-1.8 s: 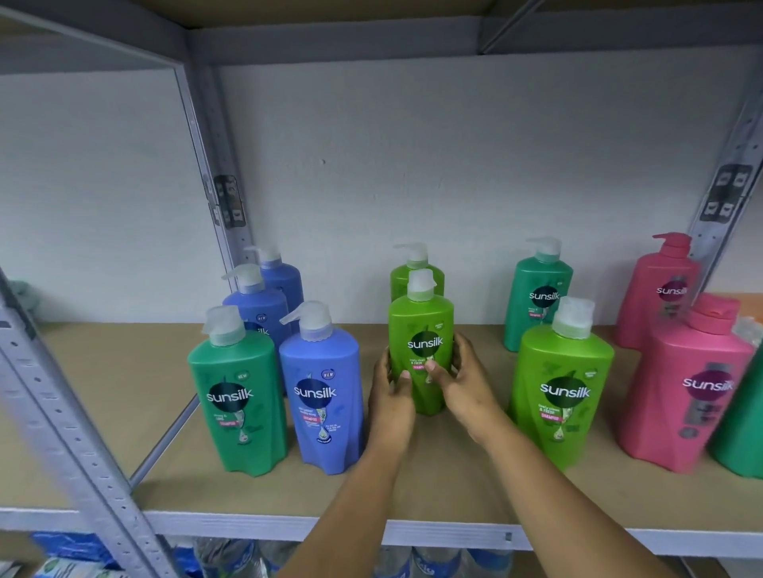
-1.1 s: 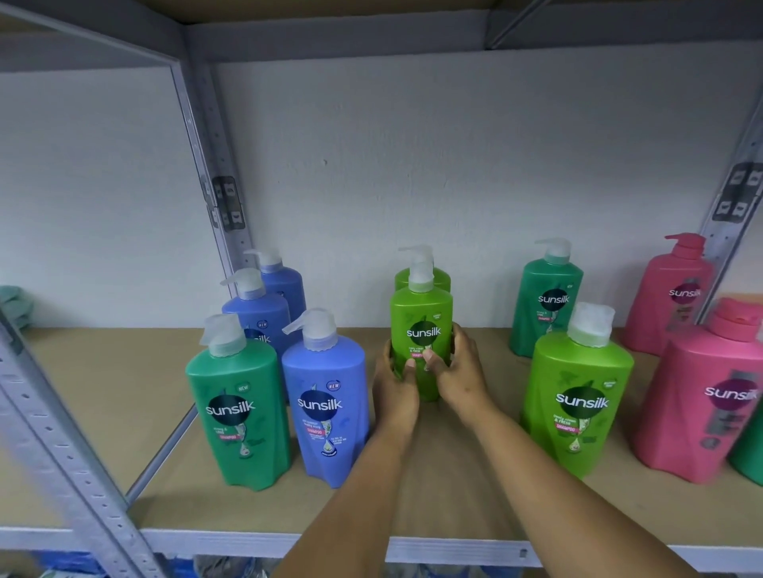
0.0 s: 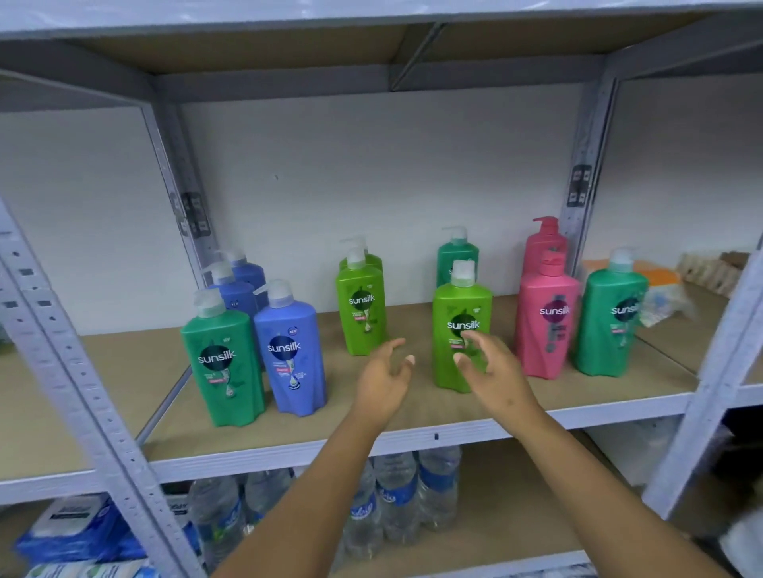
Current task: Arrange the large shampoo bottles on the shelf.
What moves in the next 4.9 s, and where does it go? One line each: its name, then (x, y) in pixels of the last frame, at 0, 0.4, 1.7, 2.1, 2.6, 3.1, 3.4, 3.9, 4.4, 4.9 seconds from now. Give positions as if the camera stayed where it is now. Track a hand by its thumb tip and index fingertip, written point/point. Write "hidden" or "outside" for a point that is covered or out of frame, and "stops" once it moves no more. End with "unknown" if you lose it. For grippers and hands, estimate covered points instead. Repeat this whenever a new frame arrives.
lime green shampoo bottle: (461, 334) (459, 333) (366, 336) (363, 329) stops
left hand: (411, 356)/(404, 338) (448, 348)/(423, 326) (360, 348)/(344, 333) (358, 340)/(344, 326) (356, 337)/(343, 320) (356, 338)/(343, 320) (361, 355)/(350, 330) (411, 393)/(399, 367) (548, 359)/(527, 336) (556, 333)/(524, 303)
right hand: (456, 358)/(459, 336) (472, 346)/(479, 319) (377, 347)/(383, 316) (375, 340)/(377, 310) (373, 334)/(376, 305) (373, 335)/(375, 306) (383, 343)/(387, 322) (453, 385)/(467, 360) (614, 353)/(620, 339) (605, 328)/(624, 297)

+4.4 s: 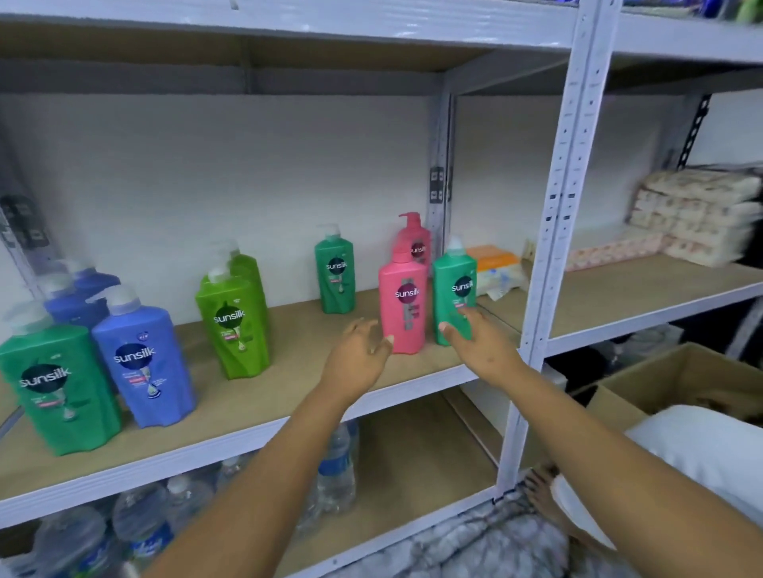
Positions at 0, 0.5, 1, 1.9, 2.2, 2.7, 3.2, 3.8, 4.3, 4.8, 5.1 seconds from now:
pink shampoo bottle: (403, 304) (401, 303) (394, 306) (304, 322) (305, 321) (315, 341) (394, 323) (439, 290) stops
teal green shampoo bottle: (454, 297) (453, 299) (446, 298) (356, 307) stops
left hand: (390, 334)/(377, 317) (408, 312)/(384, 289) (405, 314)/(386, 294) (315, 331)/(297, 310) (315, 325)/(294, 309) (324, 346)/(304, 327) (394, 331)/(386, 313) (443, 295)/(426, 283) (438, 295)/(426, 279) (421, 320)/(412, 302) (377, 372)/(363, 351)
right hand: (439, 322)/(450, 311) (450, 304)/(467, 277) (442, 303)/(448, 284) (347, 310)/(360, 290) (352, 308)/(366, 289) (332, 352)/(334, 322) (407, 331)/(408, 305) (452, 300)/(451, 277) (450, 294)/(451, 271) (442, 313)/(445, 296) (413, 358)/(423, 342)

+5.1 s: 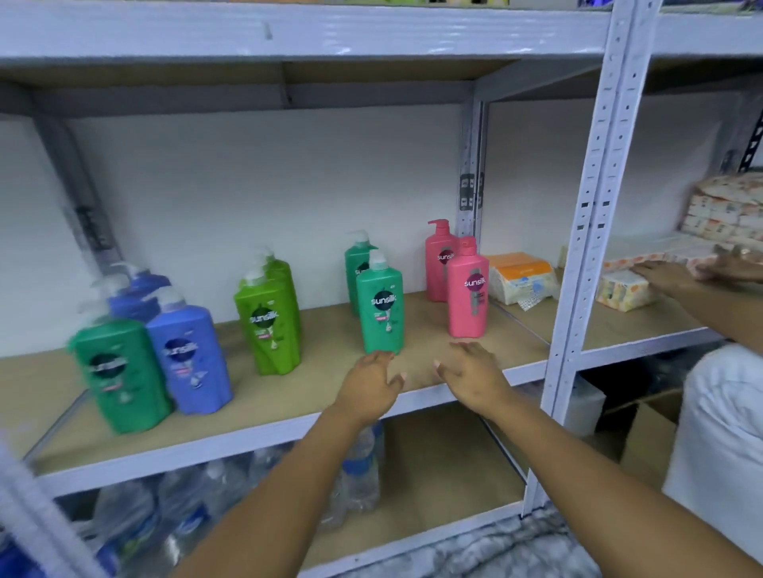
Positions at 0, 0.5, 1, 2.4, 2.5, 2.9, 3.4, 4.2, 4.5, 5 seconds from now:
teal green shampoo bottle: (122, 373) (122, 373) (122, 373) (94, 391) (93, 390) (91, 391) (132, 392) (369, 339) (395, 330) (394, 327)
blue shampoo bottle: (190, 358) (190, 358) (190, 358) (151, 345) (147, 342) (138, 346) stops
left hand: (402, 373)/(390, 352) (256, 439)/(245, 410) (114, 389)/(99, 367) (95, 397)/(82, 375) (95, 394)/(82, 373) (71, 400)/(69, 374) (119, 404)/(109, 376) (364, 348)/(351, 327) (390, 338)/(379, 317) (391, 334)/(382, 313)
right hand: (437, 361)/(449, 346) (306, 425)/(328, 399) (180, 372)/(223, 336) (132, 365)/(156, 330) (125, 364)/(149, 329) (144, 395)/(145, 365) (149, 400)/(154, 366) (381, 351)/(383, 323) (406, 341)/(407, 313) (406, 338)/(408, 311)

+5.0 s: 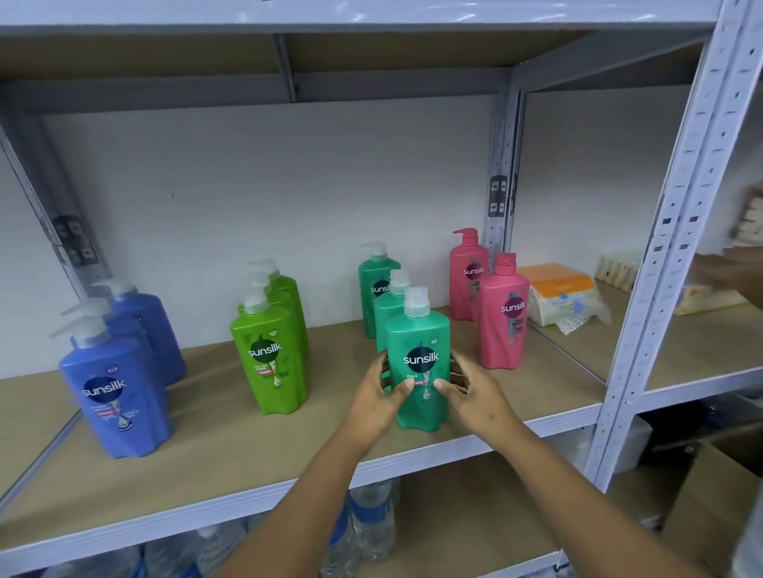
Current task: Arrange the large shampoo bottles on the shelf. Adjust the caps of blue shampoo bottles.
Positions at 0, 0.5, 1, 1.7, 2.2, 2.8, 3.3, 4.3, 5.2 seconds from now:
teal green shampoo bottle: (418, 368) (395, 381) stops
blue shampoo bottle: (126, 330) (126, 330) (126, 330) (129, 343) (132, 340) (135, 336) (131, 333) (120, 329) (106, 328)
left hand: (416, 379)/(404, 350) (284, 424)/(280, 397) (22, 338)/(29, 322) (78, 340)/(82, 315) (85, 339)/(95, 313) (94, 335)/(103, 314) (96, 336)/(106, 314) (76, 323)/(84, 316) (84, 341)/(79, 317)
right hand: (433, 383)/(435, 348) (323, 413)/(337, 372) (102, 328)/(128, 304) (102, 333)/(107, 318) (107, 330)/(104, 316) (118, 324)/(110, 309) (113, 322)/(106, 304) (90, 302)/(87, 294) (81, 299)/(88, 297)

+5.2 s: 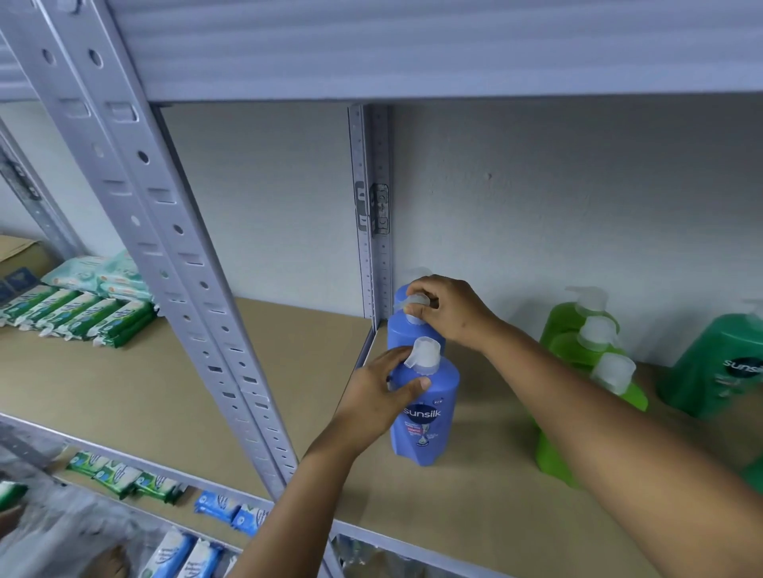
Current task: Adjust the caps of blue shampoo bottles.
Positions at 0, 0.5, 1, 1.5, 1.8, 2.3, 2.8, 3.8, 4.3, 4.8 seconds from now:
blue shampoo bottle: (423, 409) (423, 409) (423, 409) (423, 408) (423, 409) (422, 410) (421, 410) (410, 399) stops
left hand: (429, 375)/(428, 347) (429, 376)/(427, 347) (429, 376)/(426, 348) (427, 375)/(425, 346) (427, 377)/(424, 347) (425, 377)/(424, 349) (415, 401)/(403, 363) (393, 390)/(389, 362) (390, 389)/(384, 360) (387, 388)/(383, 359)
right hand: (407, 304)/(409, 299) (411, 308)/(413, 298) (406, 306)/(411, 298) (406, 308)/(412, 295) (405, 309)/(413, 298) (406, 309)/(413, 297) (441, 363)/(438, 349) (420, 391)/(429, 353) (417, 386)/(424, 350) (415, 385)/(423, 350)

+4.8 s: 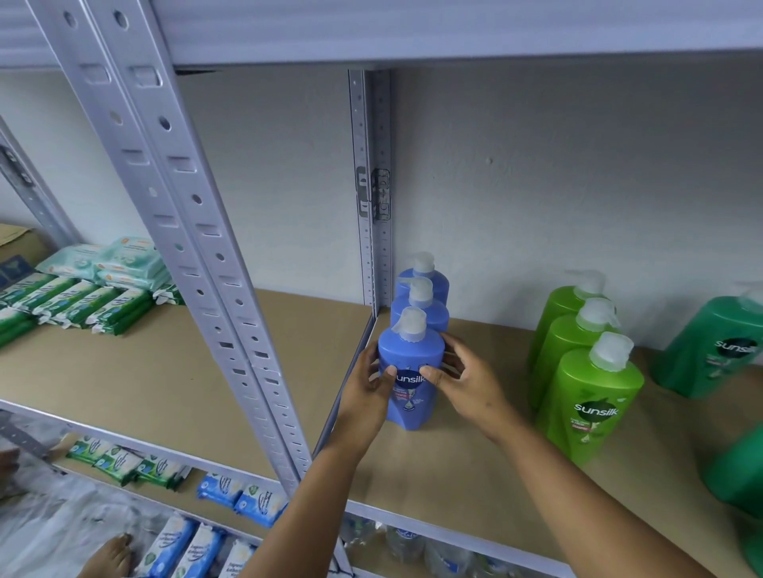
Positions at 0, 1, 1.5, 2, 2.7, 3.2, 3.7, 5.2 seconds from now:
left hand: (391, 369)/(387, 342) (394, 334)/(399, 329) (392, 330)/(396, 333) (386, 328)/(393, 319) (387, 324)/(393, 324) (386, 324)/(390, 315) (381, 322)/(390, 317) (379, 321)/(388, 312)
right hand: (419, 366)/(426, 332) (415, 325)/(409, 301) (413, 326)/(409, 311) stops

